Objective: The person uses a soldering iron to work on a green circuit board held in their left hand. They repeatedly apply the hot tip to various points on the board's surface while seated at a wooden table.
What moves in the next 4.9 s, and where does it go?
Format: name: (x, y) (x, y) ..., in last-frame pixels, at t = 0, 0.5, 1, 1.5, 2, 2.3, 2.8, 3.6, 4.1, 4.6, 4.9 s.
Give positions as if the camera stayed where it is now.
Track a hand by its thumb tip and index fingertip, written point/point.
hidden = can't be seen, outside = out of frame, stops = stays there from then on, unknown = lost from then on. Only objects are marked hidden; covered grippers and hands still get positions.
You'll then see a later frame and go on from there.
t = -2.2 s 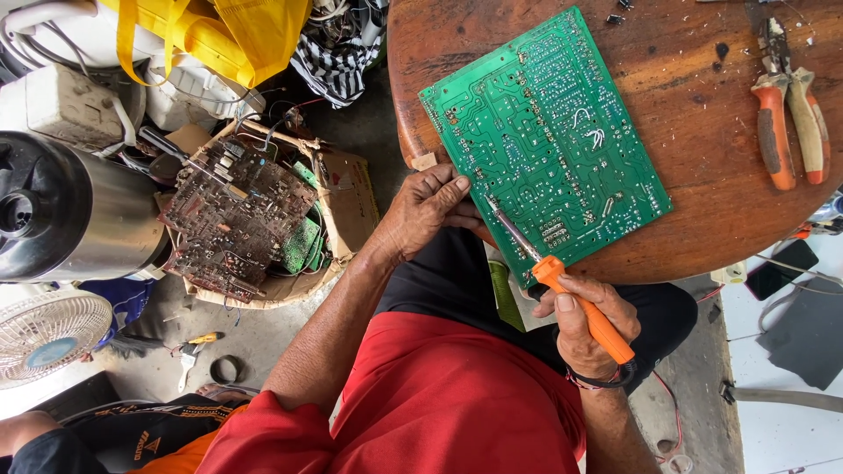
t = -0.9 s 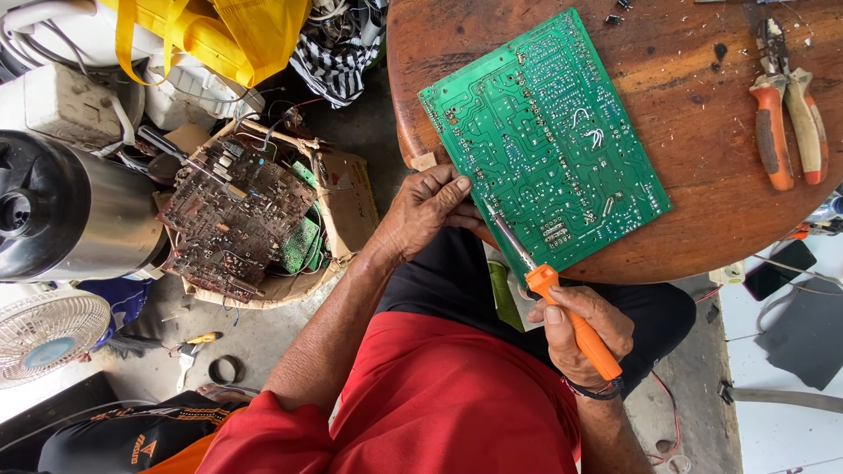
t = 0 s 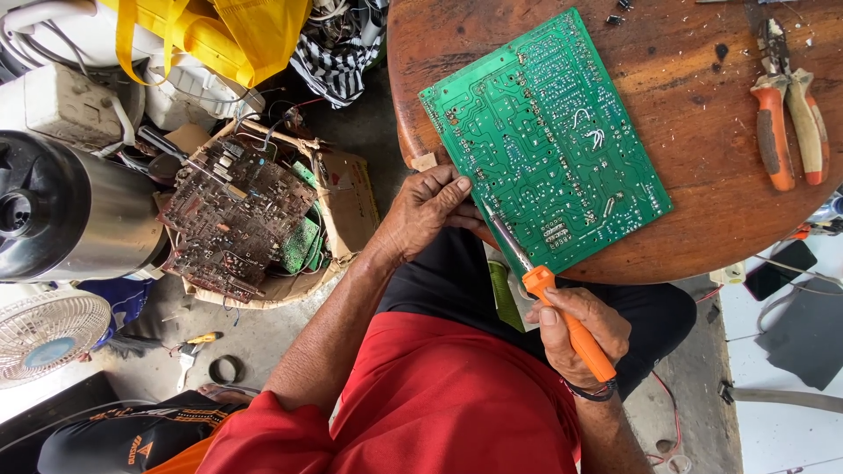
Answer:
green circuit board: (545, 145) (546, 145) (545, 144) (547, 149) (553, 151) (553, 135) (551, 156) (552, 158) (559, 151) (561, 138) (561, 138)
orange-handled soldering iron: (547, 290) (547, 290) (546, 287) (550, 293) (558, 295) (556, 297) (568, 308) (567, 308) (571, 261) (554, 248) (554, 251)
small black electronic component: hidden hidden hidden hidden hidden hidden hidden hidden hidden (471, 221) (507, 179)
left hand: (467, 183)/(475, 197) (467, 183)/(478, 194) (470, 178)/(480, 188) (478, 210)/(481, 191) (479, 217)/(497, 206) (490, 212)/(484, 183) (487, 217)/(483, 191) (488, 216)/(488, 195) (494, 211)/(495, 175) (468, 229)/(461, 194) (508, 189)/(509, 164)
right hand: (548, 309)/(548, 293) (546, 308)/(547, 292) (542, 305)/(542, 288) (548, 309)/(546, 293) (559, 312)/(555, 295) (556, 315)/(554, 297) (570, 327)/(575, 313) (568, 327)/(574, 314) (533, 286)/(550, 284) (522, 274)/(535, 267) (514, 280)/(539, 272)

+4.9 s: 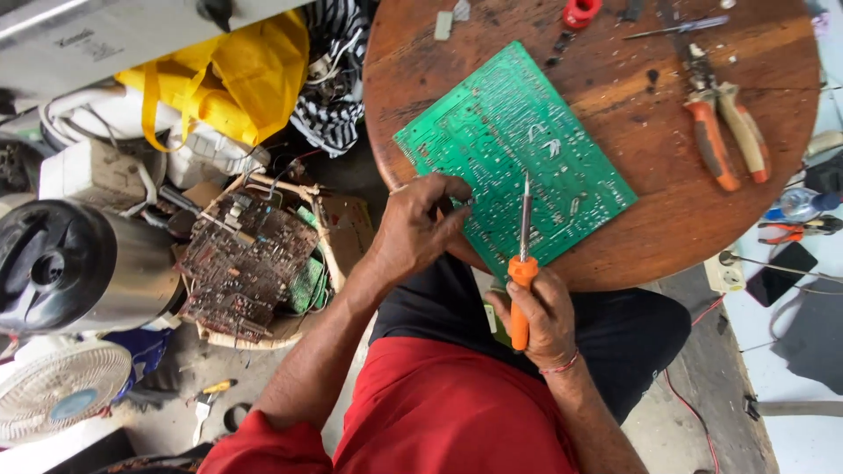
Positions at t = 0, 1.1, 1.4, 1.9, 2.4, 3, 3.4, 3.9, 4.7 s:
green circuit board: (514, 162) (521, 164) (513, 172) (541, 163) (515, 176) (497, 183) (499, 175) (495, 167) (493, 174)
orange-handled soldering iron: (523, 263) (528, 260) (555, 270) (731, 219) (669, 239) (568, 272) (544, 314) (538, 318) (533, 328)
left hand: (471, 210)/(470, 189) (420, 137)/(423, 117) (400, 127)/(410, 129) (397, 113)/(388, 60) (525, 215)/(527, 213) (484, 247)/(483, 264) (468, 246)/(477, 238) (458, 232)/(462, 234) (456, 247)/(456, 252)
right hand: (492, 295)/(509, 283) (504, 288)/(517, 278) (524, 296)/(540, 289) (652, 262)/(718, 254) (602, 280)/(657, 268) (534, 305)/(557, 296) (531, 371)/(548, 330) (531, 344)/(555, 328) (535, 351)/(551, 331)

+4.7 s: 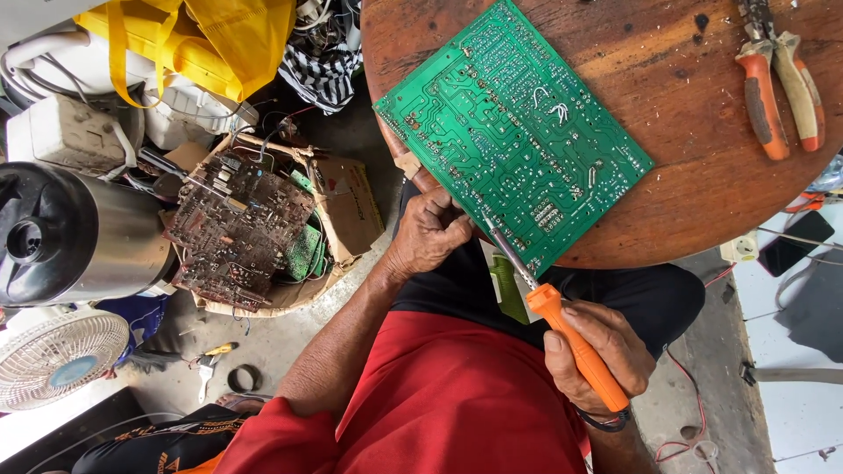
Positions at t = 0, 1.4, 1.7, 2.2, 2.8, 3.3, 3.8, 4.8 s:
orange-handled soldering iron: (551, 308) (547, 304) (540, 306) (543, 306) (546, 304) (543, 310) (539, 307) (533, 305)
left hand: (467, 218)/(467, 223) (472, 216)/(480, 217) (475, 216)/(481, 216) (477, 216)/(482, 214) (476, 214)/(486, 206) (473, 209)/(484, 199) (477, 206)/(484, 197) (477, 208)/(479, 204)
right hand: (553, 333)/(571, 313) (549, 323)/(566, 305) (538, 325)/(558, 308) (540, 325)/(560, 308) (546, 320)/(563, 304) (536, 330)/(555, 314) (532, 328)/(550, 311) (523, 326)/(540, 309)

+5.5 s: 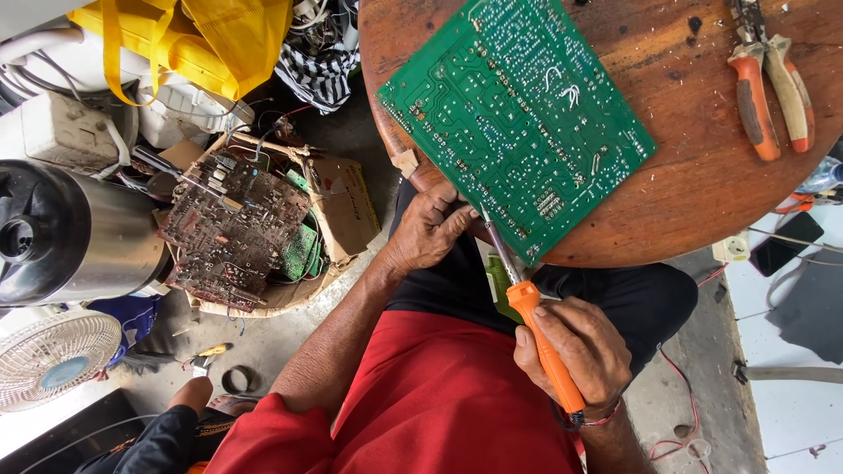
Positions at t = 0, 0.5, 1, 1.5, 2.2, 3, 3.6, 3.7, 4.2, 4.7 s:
orange-handled soldering iron: (529, 307) (531, 311) (554, 333) (560, 339) (561, 341) (563, 343) (566, 342) (565, 342) (564, 342) (556, 336)
left hand: (474, 206)/(480, 208) (483, 212)/(487, 206) (494, 220)/(489, 222) (491, 226)/(494, 222) (494, 228)/(495, 220) (495, 229)/(499, 222) (495, 230)/(493, 227) (495, 230)/(493, 227) (494, 231)/(494, 226) (488, 231)/(479, 231)
right hand: (520, 328)/(538, 311) (521, 333)/(540, 318) (549, 359)/(569, 341) (557, 364)/(577, 344) (556, 366)/(576, 348) (560, 371)/(577, 352) (561, 369)/(582, 352) (562, 368)/(580, 351) (558, 371)/(579, 350) (549, 357)/(566, 340)

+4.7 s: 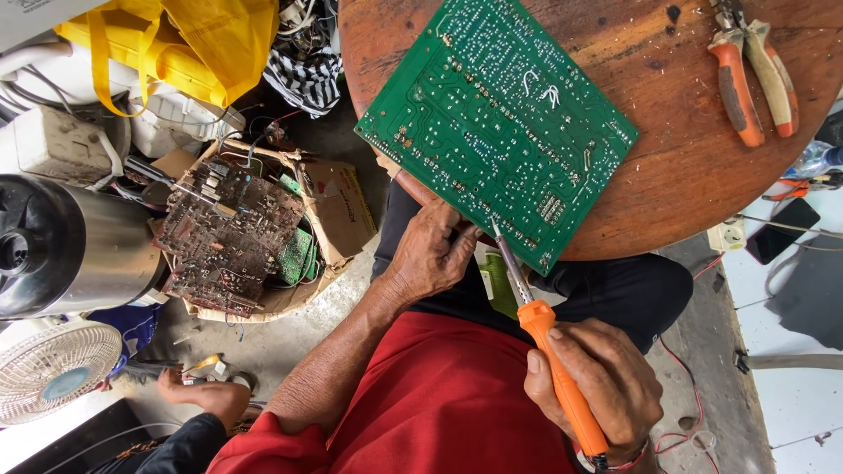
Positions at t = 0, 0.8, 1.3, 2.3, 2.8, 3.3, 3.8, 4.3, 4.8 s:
green circuit board: (498, 125) (499, 123) (499, 122) (533, 161) (515, 143) (524, 135) stops
orange-handled soldering iron: (543, 329) (546, 335) (544, 334) (578, 279) (583, 244) (578, 323) (573, 321) stops
left hand: (475, 228)/(467, 228) (476, 224)/(470, 221) (480, 223)/(468, 226) (496, 238)/(503, 226) (489, 224)/(471, 237) (499, 221)/(504, 241) stops
right hand: (536, 350)/(553, 333) (537, 359)/(558, 342) (535, 360)/(555, 342) (544, 312)/(567, 314) (554, 278)/(568, 270) (571, 351)/(601, 334) (567, 340)/(587, 324) (566, 340)/(588, 323) (560, 337)/(582, 321)

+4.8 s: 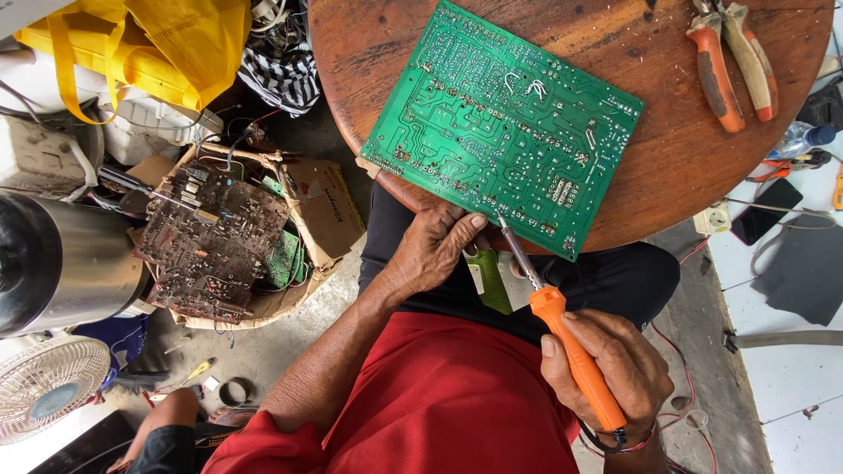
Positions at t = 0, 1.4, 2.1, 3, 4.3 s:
green circuit board: (502, 130) (511, 102) stops
orange-handled soldering iron: (556, 315) (553, 209) (599, 230) (596, 219) (563, 372)
small black electronic component: hidden (470, 197) (504, 249) hidden (492, 245)
left hand: (482, 219)/(491, 243) (487, 205)/(486, 195) (498, 248)/(493, 186) (528, 272)/(537, 246) (481, 254)/(497, 256)
right hand: (548, 335)/(569, 318) (520, 247)/(539, 223) (547, 276)/(586, 264) (545, 266)/(589, 253) (568, 422)/(582, 397)

